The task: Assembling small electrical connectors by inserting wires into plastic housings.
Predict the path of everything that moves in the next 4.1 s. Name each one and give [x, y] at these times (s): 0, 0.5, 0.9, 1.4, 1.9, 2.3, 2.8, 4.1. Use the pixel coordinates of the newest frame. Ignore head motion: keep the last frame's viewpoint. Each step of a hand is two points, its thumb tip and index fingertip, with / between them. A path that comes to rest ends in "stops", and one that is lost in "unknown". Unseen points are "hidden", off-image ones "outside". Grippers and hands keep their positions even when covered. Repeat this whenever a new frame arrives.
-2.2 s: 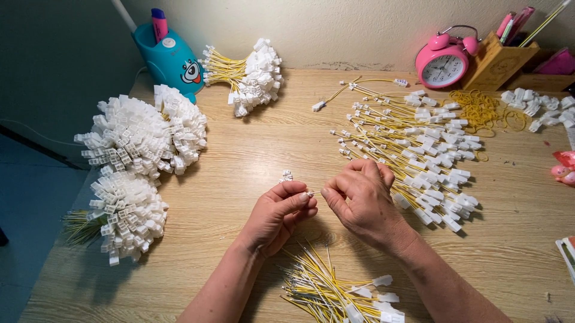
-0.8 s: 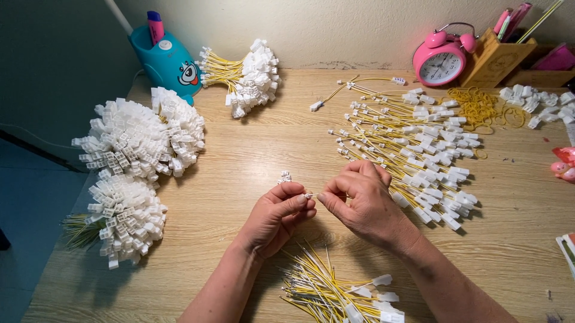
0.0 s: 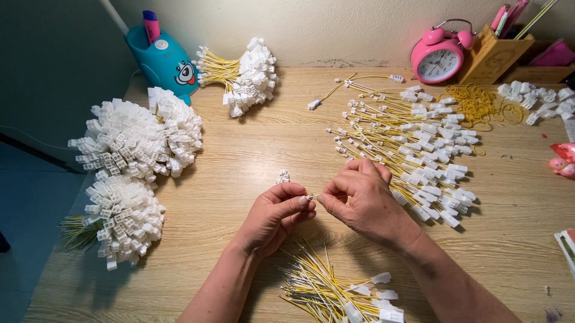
yellow wire pair with white plug: [315, 197] [316, 197] [315, 194] [314, 192] [323, 198] [391, 164] [390, 172] hidden
small white connector housing: [308, 197] [310, 197] [309, 194] [307, 192] [319, 199] [363, 148] hidden hidden
left hand: [305, 200]/[303, 191] [306, 200]/[304, 191] [306, 197]/[305, 190] [305, 195]/[303, 188] [315, 203]/[314, 194] [316, 202]/[317, 186] [324, 212]/[328, 198] [327, 208]/[324, 214]
right hand: [320, 196]/[328, 202] [318, 195]/[326, 201] [317, 194]/[324, 199] [314, 196]/[319, 199] [322, 200]/[327, 203] [396, 167]/[396, 162] [410, 182]/[411, 174] [396, 194]/[392, 198]

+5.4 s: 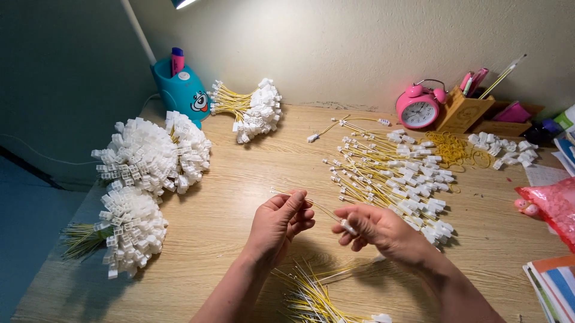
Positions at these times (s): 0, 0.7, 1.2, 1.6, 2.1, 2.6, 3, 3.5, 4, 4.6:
yellow wire pair with white plug: [318, 207] [327, 220] [320, 215] [324, 215] [316, 209] [318, 210] [318, 212] [320, 212] stops
small white connector housing: hidden hidden hidden hidden hidden hidden hidden [306, 207] [315, 214] [311, 210]
left hand: [303, 194]/[304, 198] [322, 210]/[322, 212] [297, 196]/[295, 201] [307, 202]/[305, 206] [307, 207]/[305, 203] [289, 201]/[290, 194] [294, 212]/[292, 210] [302, 199]/[305, 202] [314, 212]/[315, 208] [309, 209]/[312, 205]
right hand: [350, 218]/[335, 214] [331, 223]/[332, 231] [341, 231]/[345, 237] [329, 215]/[323, 212] [315, 207]/[318, 216] [322, 210]/[323, 214] [322, 214]/[321, 215] [325, 219]/[324, 220] [328, 221]/[329, 224] [326, 215]/[326, 213]

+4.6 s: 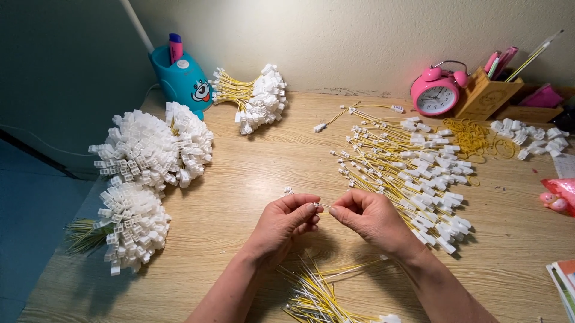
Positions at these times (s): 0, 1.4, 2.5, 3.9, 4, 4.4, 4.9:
left hand: [315, 205]/[318, 200] [312, 204]/[316, 202] [316, 208]/[317, 207] [319, 206]/[315, 194] [318, 206]/[314, 192] [313, 203]/[310, 194] [309, 201]/[308, 194]
right hand: [332, 211]/[333, 209] [332, 215]/[332, 213] [334, 218]/[337, 220] [330, 211]/[329, 212] [333, 212]/[328, 212] [327, 215]/[322, 213] [327, 213]/[331, 215]

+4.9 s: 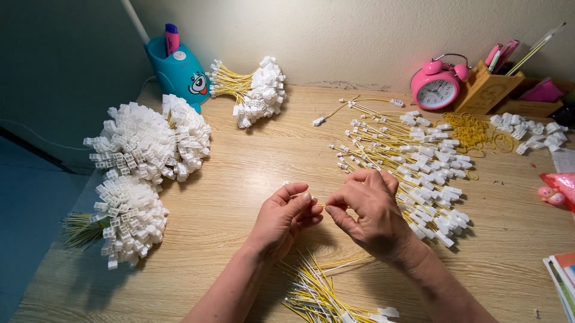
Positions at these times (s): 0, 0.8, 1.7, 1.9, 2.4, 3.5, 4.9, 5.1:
small white connector housing: [307, 196] [311, 201] [313, 202] [313, 202] [315, 201] [319, 202] hidden hidden
yellow and white wire pair with white plug: [346, 265] [346, 265] [346, 265] [346, 265] [346, 265] [346, 265] [332, 205] [318, 202]
left hand: [307, 195]/[306, 189] [311, 199]/[310, 190] [313, 200]/[311, 190] [313, 200]/[312, 189] [312, 199]/[311, 188] [314, 200]/[314, 188] [327, 206]/[329, 190] [327, 203]/[329, 198]
right hand: [326, 207]/[330, 210] [334, 202]/[336, 208] [330, 204]/[336, 211] [329, 204]/[336, 210] [329, 205]/[332, 208] [329, 203]/[333, 205] [346, 216]/[346, 217] [335, 215]/[334, 216]

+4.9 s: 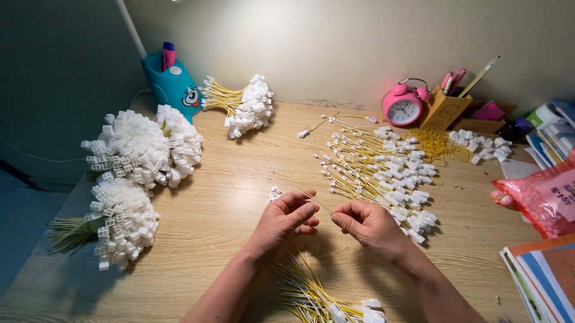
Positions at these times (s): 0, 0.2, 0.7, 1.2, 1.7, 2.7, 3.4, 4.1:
yellow and white wire pair with white plug: [319, 204] [307, 201] [303, 199] [301, 202] [316, 203] [310, 203] [314, 203] [320, 198]
left hand: [315, 207]/[315, 193] [314, 204]/[315, 200] [317, 206]/[317, 206] [316, 204]/[317, 212] [288, 187]/[290, 195] [303, 198]/[304, 206] [302, 200]/[301, 206] [301, 204]/[297, 198]
right hand: [331, 216]/[331, 218] [321, 215]/[320, 217] [322, 216]/[330, 204] [325, 218]/[330, 211] [343, 219]/[348, 214] [310, 203]/[307, 207] [312, 203]/[313, 208] [319, 198]/[323, 207]

